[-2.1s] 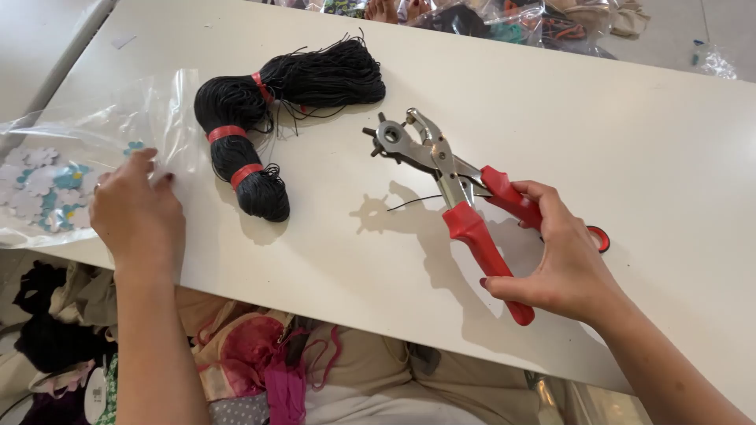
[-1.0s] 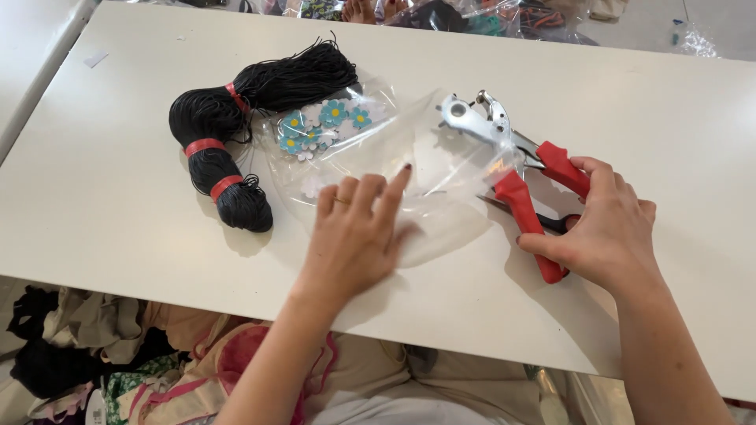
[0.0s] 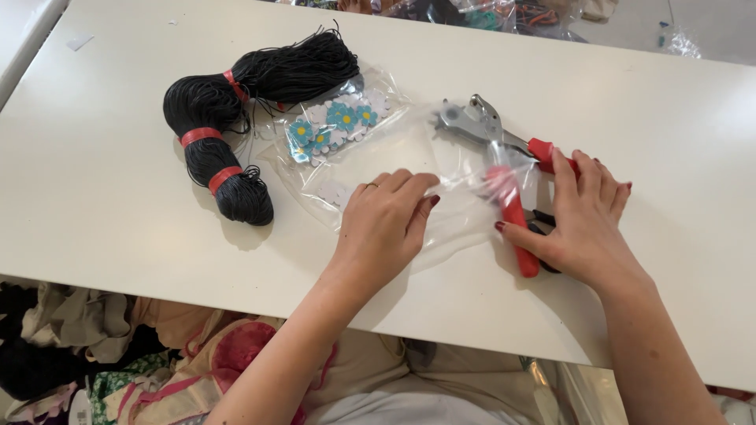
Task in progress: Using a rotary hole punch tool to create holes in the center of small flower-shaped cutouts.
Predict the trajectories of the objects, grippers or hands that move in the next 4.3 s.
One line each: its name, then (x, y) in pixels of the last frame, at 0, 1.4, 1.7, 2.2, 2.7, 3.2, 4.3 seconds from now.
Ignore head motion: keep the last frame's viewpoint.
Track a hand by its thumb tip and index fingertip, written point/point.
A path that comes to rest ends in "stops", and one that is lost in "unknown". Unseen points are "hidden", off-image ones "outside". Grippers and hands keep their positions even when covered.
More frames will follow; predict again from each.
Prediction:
clear plastic bag of flower cutouts: (384, 159) (414, 215) (382, 208) (313, 195) (293, 177) (273, 200) (237, 184)
bundle of black cord with red bands: (226, 106) (226, 106) (213, 106) (186, 112) (176, 100) (150, 104) (150, 104)
blue flower cutout: hidden hidden hidden hidden (421, 180) (462, 173) (452, 191)
left hand: (425, 201)/(432, 190) (308, 210)/(316, 142) (298, 211)/(294, 160) (234, 194)/(206, 155) (212, 183)/(179, 145) (400, 215)/(377, 148) (451, 187)/(441, 167)
right hand: (502, 229)/(553, 151) (365, 182)/(372, 142) (339, 176)/(326, 168) (322, 180)/(329, 184) (425, 182)/(416, 182) (463, 175)/(457, 165) (468, 190)/(469, 197)

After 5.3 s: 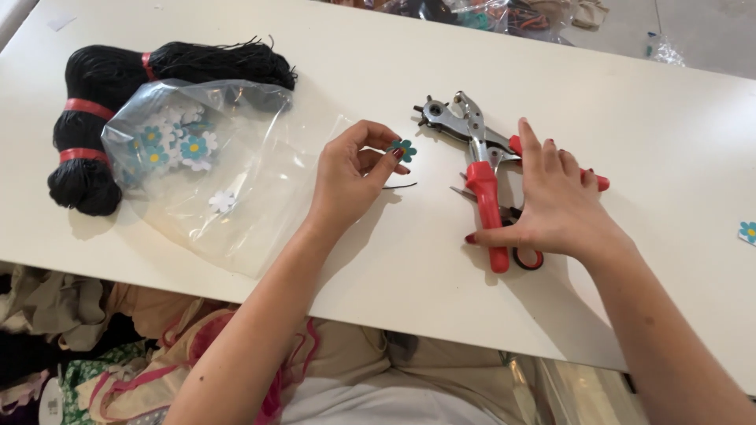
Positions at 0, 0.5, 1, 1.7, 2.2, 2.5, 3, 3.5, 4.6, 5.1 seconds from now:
red-handled rotary hole punch: (487, 150) (497, 142) (537, 106) (492, 167) (490, 171) (490, 173) (486, 174) stops
blue flower cutout: (404, 150) (403, 150) (386, 132) (395, 143) (408, 151) stops
left hand: (399, 152)/(397, 146) (398, 155)/(396, 151) (377, 139)/(379, 135) (387, 140)/(390, 137) (397, 153)/(404, 145) (397, 153)/(403, 141) (390, 158)/(411, 140) (385, 158)/(411, 136) (387, 153)/(412, 140) (386, 151)/(411, 140)
right hand: (467, 241)/(525, 121) (497, 215)/(538, 137) (552, 166)/(575, 96) (524, 204)/(523, 125) (527, 210)/(521, 129) (527, 209)/(521, 131) (520, 206)/(513, 136) (520, 207)/(514, 136) (513, 207)/(510, 144) (522, 210)/(510, 146)

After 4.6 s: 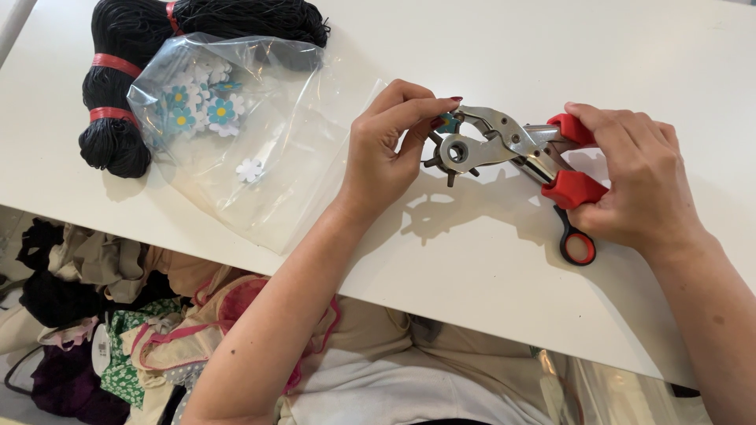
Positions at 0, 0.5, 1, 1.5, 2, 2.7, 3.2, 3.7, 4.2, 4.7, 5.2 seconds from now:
red-handled rotary hole punch: (535, 150) (534, 151) (535, 152) (537, 153) (563, 138) (554, 145) (549, 149) (552, 141) (569, 127) (604, 105) (584, 111)
blue flower cutout: (448, 122) (446, 123) (446, 123) (449, 124) (473, 100) (465, 111) (463, 120) (460, 116) (451, 115) (450, 142) (447, 145)
left hand: (426, 120)/(456, 105) (425, 118)/(456, 106) (425, 119)/(455, 105) (426, 120)/(457, 105) (397, 107)/(429, 85) (443, 127)/(458, 106) (437, 122)/(449, 126) (438, 121)/(448, 123) (438, 120)/(441, 126) (444, 141)/(440, 130) (354, 202)/(335, 161)
right hand: (565, 188)/(572, 114) (575, 192)/(571, 116) (582, 191)/(573, 120) (579, 185)/(579, 133) (592, 173)/(607, 117) (591, 172)/(603, 128) (589, 169)/(596, 128) (601, 164)/(606, 95) (583, 155)/(626, 79) (620, 159)/(666, 64) (617, 181)/(651, 77)

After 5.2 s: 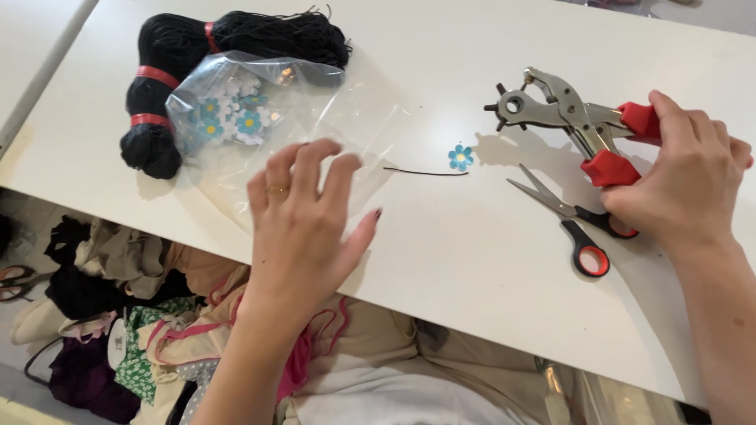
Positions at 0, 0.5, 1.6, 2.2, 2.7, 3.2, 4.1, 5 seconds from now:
red-handled rotary hole punch: (591, 130) (602, 134) (591, 149) (591, 149) (591, 149) (591, 149) (591, 149) (603, 150)
clear plastic bag of flower cutouts: (279, 136) (260, 143) (218, 165) (277, 163) (255, 134) (201, 122) (163, 148) (182, 134)
bunch of blue and white flower cutouts: hidden hidden hidden hidden hidden (387, 126) (348, 138) (348, 138)
left hand: (369, 208)/(354, 168) (302, 208)/(311, 177) (343, 199)/(358, 165) (385, 224)/(400, 192) (305, 221)/(292, 144) (200, 214)/(152, 140) (211, 224)/(187, 214) (266, 132)/(276, 110)
right hand: (624, 198)/(656, 100) (623, 194)/(658, 113) (436, 230)/(391, 197) (277, 162)/(252, 147) (295, 168)/(297, 165) (408, 121)/(394, 128) (549, 109)/(545, 85) (595, 217)/(663, 144)

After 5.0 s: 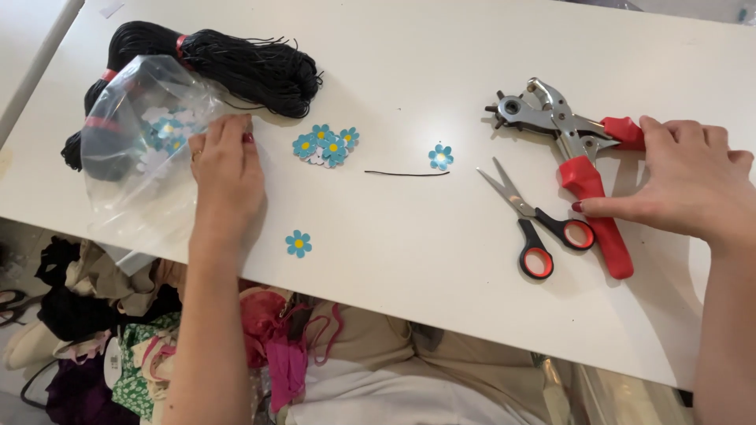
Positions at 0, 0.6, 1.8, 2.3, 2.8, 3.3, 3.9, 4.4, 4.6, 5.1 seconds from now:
red-handled rotary hole punch: (579, 144) (580, 154) (590, 133) (530, 136) (611, 81) (586, 134) (581, 157) (554, 168) stops
clear plastic bag of flower cutouts: (151, 153) (197, 183) stops
bunch of blue and white flower cutouts: (325, 145) (347, 139) (326, 148) stops
blue flower cutout: hidden hidden (622, 167) (602, 118) (461, 105) (429, 78) (437, 100) (454, 117) (457, 120) (459, 122)
left hand: (242, 145)/(252, 121) (338, 148)/(350, 129) (613, 167)/(619, 163) (591, 124)/(598, 120) (461, 110)/(462, 98) (418, 87)/(423, 53) (431, 103)/(434, 95) (446, 122)/(450, 118) (446, 123)/(454, 121) (446, 123)/(454, 125)
right hand: (575, 211)/(638, 134) (563, 205)/(645, 157) (581, 224)/(634, 105) (527, 253)/(572, 126) (602, 203)/(652, 96) (575, 236)/(621, 129) (590, 221)/(621, 135) (571, 227)/(614, 144) (578, 224)/(615, 144) (561, 216)/(609, 145)

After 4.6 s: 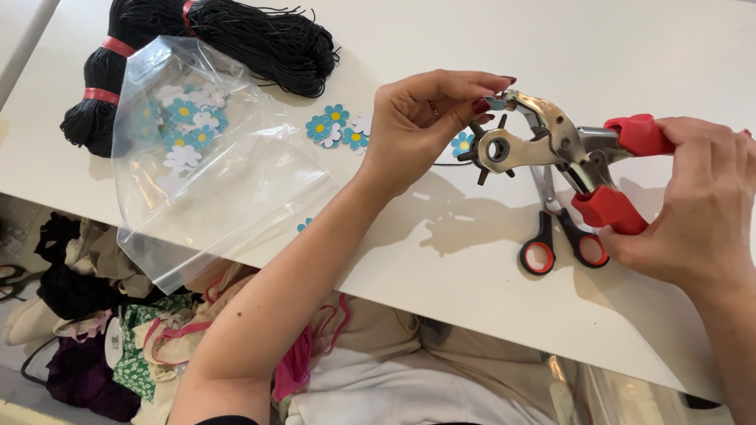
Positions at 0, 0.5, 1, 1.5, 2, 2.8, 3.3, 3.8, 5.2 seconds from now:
red-handled rotary hole punch: (585, 158) (584, 158) (581, 159) (581, 159) (580, 159) (583, 162) (587, 163) (555, 180) (530, 192)
blue flower cutout: (495, 102) (497, 103) (497, 102) (497, 103) (494, 101) (496, 100) (493, 100) (455, 124) (419, 179)
left hand: (481, 104)/(492, 102) (482, 104)/(491, 106) (482, 104)/(488, 105) (483, 106)/(488, 104) (483, 107)/(488, 104) (481, 99)/(499, 91) (503, 216)/(545, 90) (552, 242)/(589, 140) (580, 246)/(593, 136)
right hand: (608, 219)/(658, 135) (590, 211)/(651, 136) (596, 215)/(644, 141) (591, 209)/(638, 144) (606, 214)/(637, 142) (607, 210)/(638, 141) (596, 205)/(642, 151) (597, 229)/(610, 163) (586, 187)/(607, 145)

